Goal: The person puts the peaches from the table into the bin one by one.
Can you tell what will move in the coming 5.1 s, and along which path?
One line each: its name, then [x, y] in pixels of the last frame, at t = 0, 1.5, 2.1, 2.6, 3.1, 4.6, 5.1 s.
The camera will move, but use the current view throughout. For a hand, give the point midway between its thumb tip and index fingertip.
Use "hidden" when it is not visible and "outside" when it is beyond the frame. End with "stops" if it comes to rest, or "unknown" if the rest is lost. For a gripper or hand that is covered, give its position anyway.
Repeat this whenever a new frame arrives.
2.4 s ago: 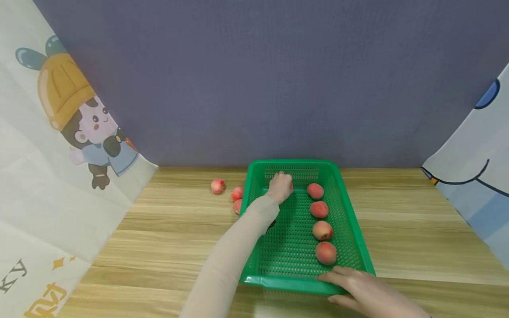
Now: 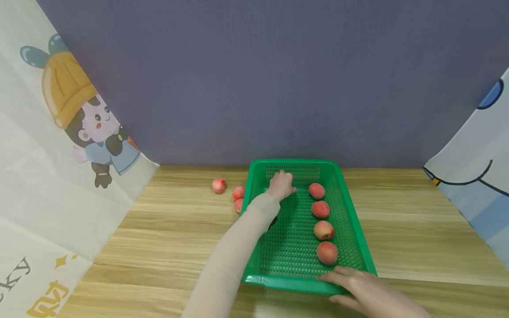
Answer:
left hand: [297, 189] [300, 186] [287, 188] [269, 187] [255, 185] [243, 201] [243, 204]

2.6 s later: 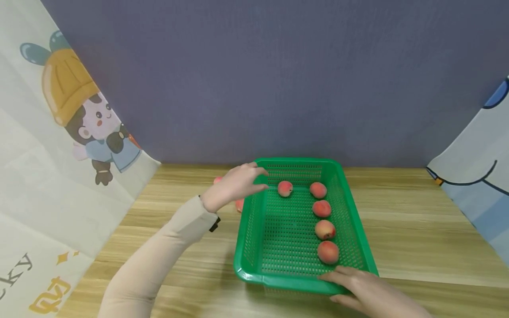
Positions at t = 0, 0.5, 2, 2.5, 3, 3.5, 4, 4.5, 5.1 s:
pink-red peach: [240, 206] [240, 206] [240, 206] [240, 206] [240, 201] [240, 201] [240, 201] [239, 200] [235, 195]
left hand: [271, 184] [257, 182] [244, 198] [244, 201] [244, 202] [243, 201] [243, 200] [242, 202] [237, 198]

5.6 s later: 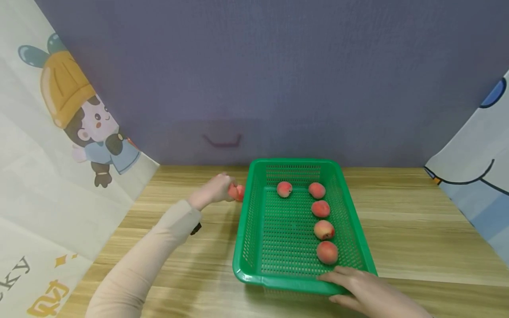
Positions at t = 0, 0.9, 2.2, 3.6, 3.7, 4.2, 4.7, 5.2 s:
pink-red peach: [232, 192] [244, 184] [279, 185] [293, 199] [293, 199] [291, 203] [290, 205] [287, 206]
left hand: [235, 195] [245, 186] [285, 188] [294, 199] [294, 200] [293, 202] [290, 203] [288, 204]

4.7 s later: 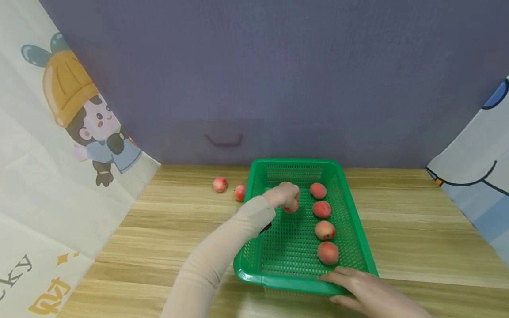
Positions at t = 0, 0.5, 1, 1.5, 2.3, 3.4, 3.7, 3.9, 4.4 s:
left hand: [292, 203] [289, 204] [289, 205] [290, 203] [290, 204] [299, 203] [300, 203] [301, 200] [290, 192]

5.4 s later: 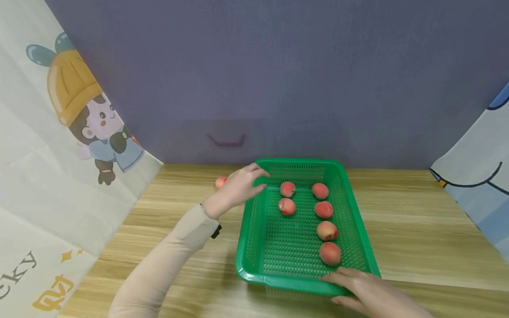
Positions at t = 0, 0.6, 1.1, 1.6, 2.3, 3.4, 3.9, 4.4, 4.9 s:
left hand: [270, 183] [251, 177] [246, 179] [246, 182] [247, 186] [247, 192] stops

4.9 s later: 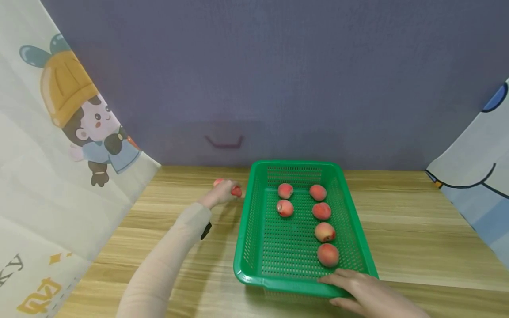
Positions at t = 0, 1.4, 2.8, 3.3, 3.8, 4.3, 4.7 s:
pink-red peach: [235, 190] [237, 185] [259, 178] [274, 180] [285, 188] [287, 205] [289, 213]
left hand: [242, 192] [242, 188] [265, 179] [278, 184] [292, 192] [292, 208] [295, 216]

